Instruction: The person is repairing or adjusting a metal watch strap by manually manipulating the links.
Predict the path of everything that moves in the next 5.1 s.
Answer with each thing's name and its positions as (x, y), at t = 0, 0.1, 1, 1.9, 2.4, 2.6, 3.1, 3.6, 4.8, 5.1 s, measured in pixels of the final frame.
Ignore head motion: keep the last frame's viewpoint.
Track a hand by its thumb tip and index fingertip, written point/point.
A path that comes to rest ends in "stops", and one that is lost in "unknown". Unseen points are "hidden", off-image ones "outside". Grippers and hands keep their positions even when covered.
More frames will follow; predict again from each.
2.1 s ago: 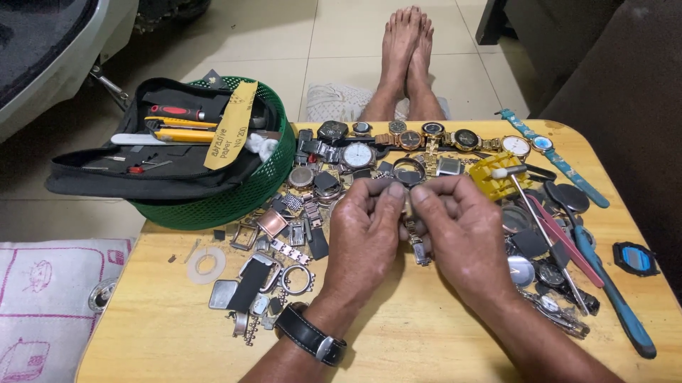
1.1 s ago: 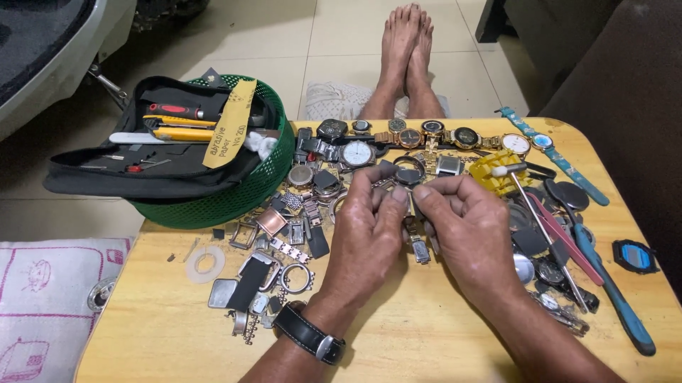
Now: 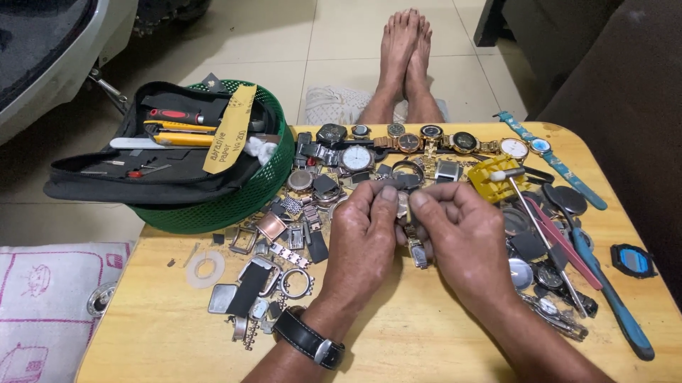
left hand: (386, 191)/(402, 194) (389, 193)/(407, 192) (392, 197)/(401, 179) (394, 187)/(394, 188) (393, 187)/(396, 191) (387, 187)/(396, 191) (388, 189)/(394, 173) (388, 191)/(391, 174) (399, 190)/(393, 196) (401, 190)/(395, 200)

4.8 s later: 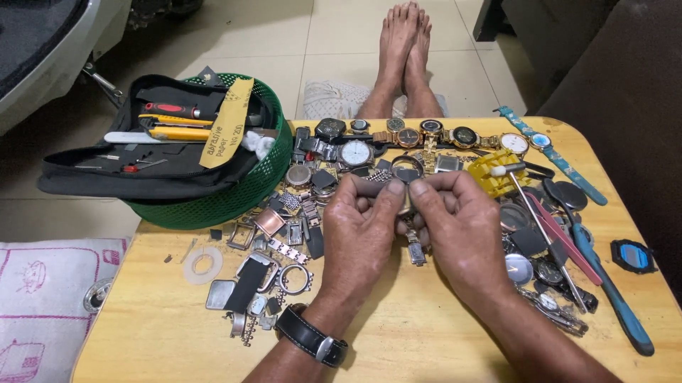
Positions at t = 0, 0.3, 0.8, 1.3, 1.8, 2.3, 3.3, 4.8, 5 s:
small dark piece of abrasive paper: hidden hidden (406, 214) (416, 198) (415, 196) (412, 201) (405, 211) stops
left hand: (397, 186)/(391, 192) (400, 186)/(394, 196) (389, 180)/(385, 188) (392, 179)/(385, 177) (399, 192)/(407, 192) (394, 191)/(408, 184) (387, 185)/(389, 186) stops
right hand: (421, 185)/(419, 185) (422, 183)/(420, 182) (413, 198)/(413, 198) (425, 183)/(426, 182) (424, 183)/(425, 183) (421, 180)/(421, 180) (413, 194)/(413, 195) stops

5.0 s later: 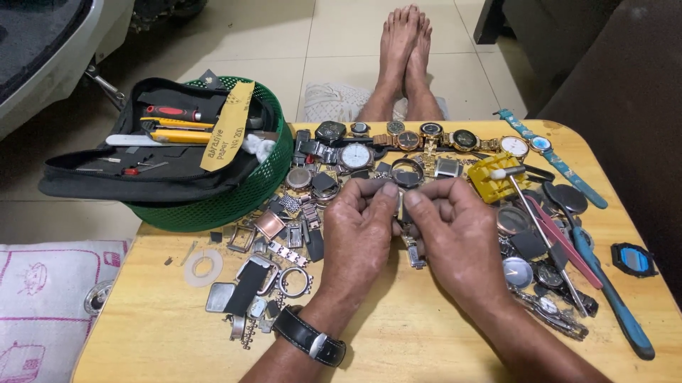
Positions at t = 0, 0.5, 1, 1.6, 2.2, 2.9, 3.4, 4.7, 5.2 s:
small metal watch case: (400, 203) (407, 205) (412, 211) (405, 203) (400, 201) (406, 211) (410, 215) (413, 205) (407, 202)
small dark piece of abrasive paper: (406, 212) (415, 205) (414, 204) (412, 203) (408, 212) hidden hidden (423, 209) (414, 217)
left hand: (391, 188)/(393, 187) (397, 194)/(405, 195) (403, 195)/(405, 177) (392, 193)/(403, 187) (388, 188)/(395, 180) (394, 196)/(398, 182) (397, 199)/(399, 184) (405, 195)/(410, 191) (395, 192)/(400, 185)
right hand: (416, 196)/(415, 196) (422, 191)/(422, 191) (420, 189)/(424, 187) (423, 190)/(421, 190) (419, 196)/(421, 195) (420, 193)/(421, 193) (421, 193)/(423, 192) (435, 197)/(432, 184) (423, 198)/(431, 182)

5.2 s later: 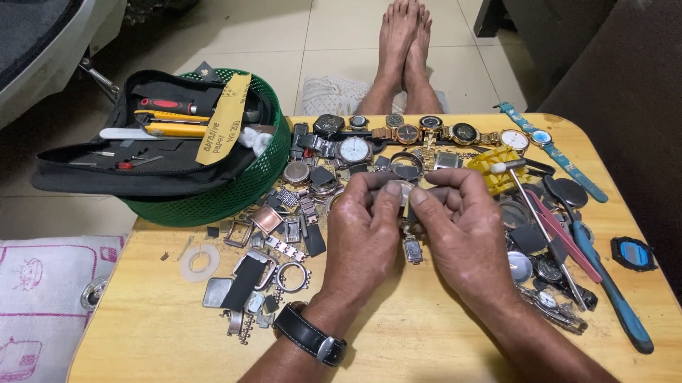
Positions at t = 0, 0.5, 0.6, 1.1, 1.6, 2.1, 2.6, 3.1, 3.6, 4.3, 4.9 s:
small metal watch case: (404, 197) (407, 198) (405, 196) (406, 200) (402, 197) (404, 199) (404, 200) (407, 203) (411, 206) stops
small dark piece of abrasive paper: (411, 212) hidden hidden hidden (410, 214) hidden hidden hidden hidden hidden (418, 200)
left hand: (392, 187)/(398, 180) (396, 190)/(405, 185) (394, 188)/(401, 181) (394, 190)/(409, 183) (389, 186)/(401, 179) (391, 189)/(405, 184) (388, 189)/(407, 183) (390, 193)/(414, 187) (393, 196)/(404, 174) (403, 201)/(406, 178) (400, 200)/(409, 183)

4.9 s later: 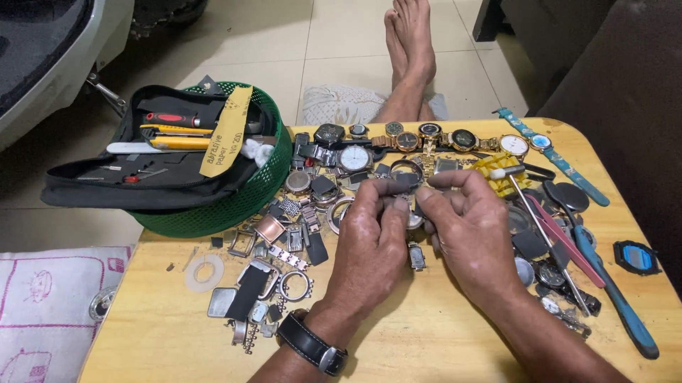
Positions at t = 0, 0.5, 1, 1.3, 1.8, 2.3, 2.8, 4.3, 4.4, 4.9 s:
small metal watch case: (412, 216) (413, 215) (408, 208) (408, 206) (403, 206) (403, 204) (403, 208) (409, 214) (405, 211) (354, 192)
small dark piece of abrasive paper: (419, 206) (418, 207) (418, 208) (417, 208) (408, 217) (413, 215) (409, 217) (416, 206) (411, 217) (437, 208)
left hand: (400, 207)/(409, 190) (404, 207)/(412, 190) (404, 204)/(410, 189) (406, 198)/(406, 196) (399, 197)/(396, 197) (395, 198)/(397, 198) (397, 196)/(399, 197) (398, 200)/(407, 202) (399, 200)/(406, 200) (347, 180)/(351, 182)
right hand: (424, 198)/(430, 183) (425, 200)/(430, 184) (424, 201)/(428, 184) (422, 204)/(424, 188) (416, 208)/(421, 194) (418, 207)/(420, 198) (416, 210)/(418, 202) (423, 201)/(423, 198) (418, 208)/(419, 206) (450, 203)/(444, 193)

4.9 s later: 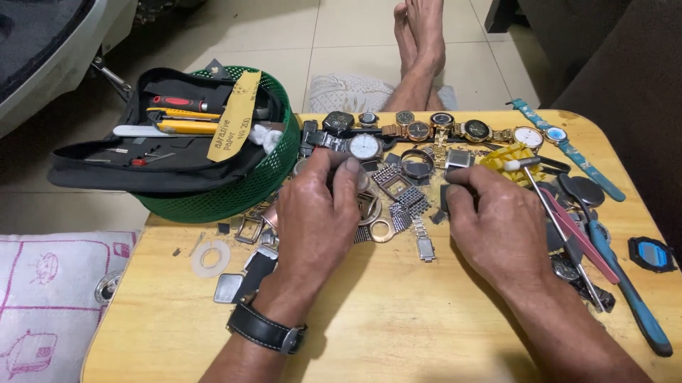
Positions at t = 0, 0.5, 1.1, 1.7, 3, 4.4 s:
rectangular watch frame with patterned metal band: (396, 187) (396, 187) (368, 202) hidden (303, 190) hidden
silver link strap with clasp: (423, 240) (423, 240) (423, 240) (423, 240) (404, 211) hidden
left hand: (353, 168)/(357, 170) (335, 182)/(345, 188) (354, 197)/(352, 199) (366, 192)/(374, 189) (300, 183)/(290, 167) (375, 203)/(382, 180)
right hand: (458, 193)/(452, 183) (415, 198)/(424, 196) (374, 237)/(381, 235) (443, 204)/(431, 192) (397, 214)/(405, 211) (399, 226)/(391, 224)

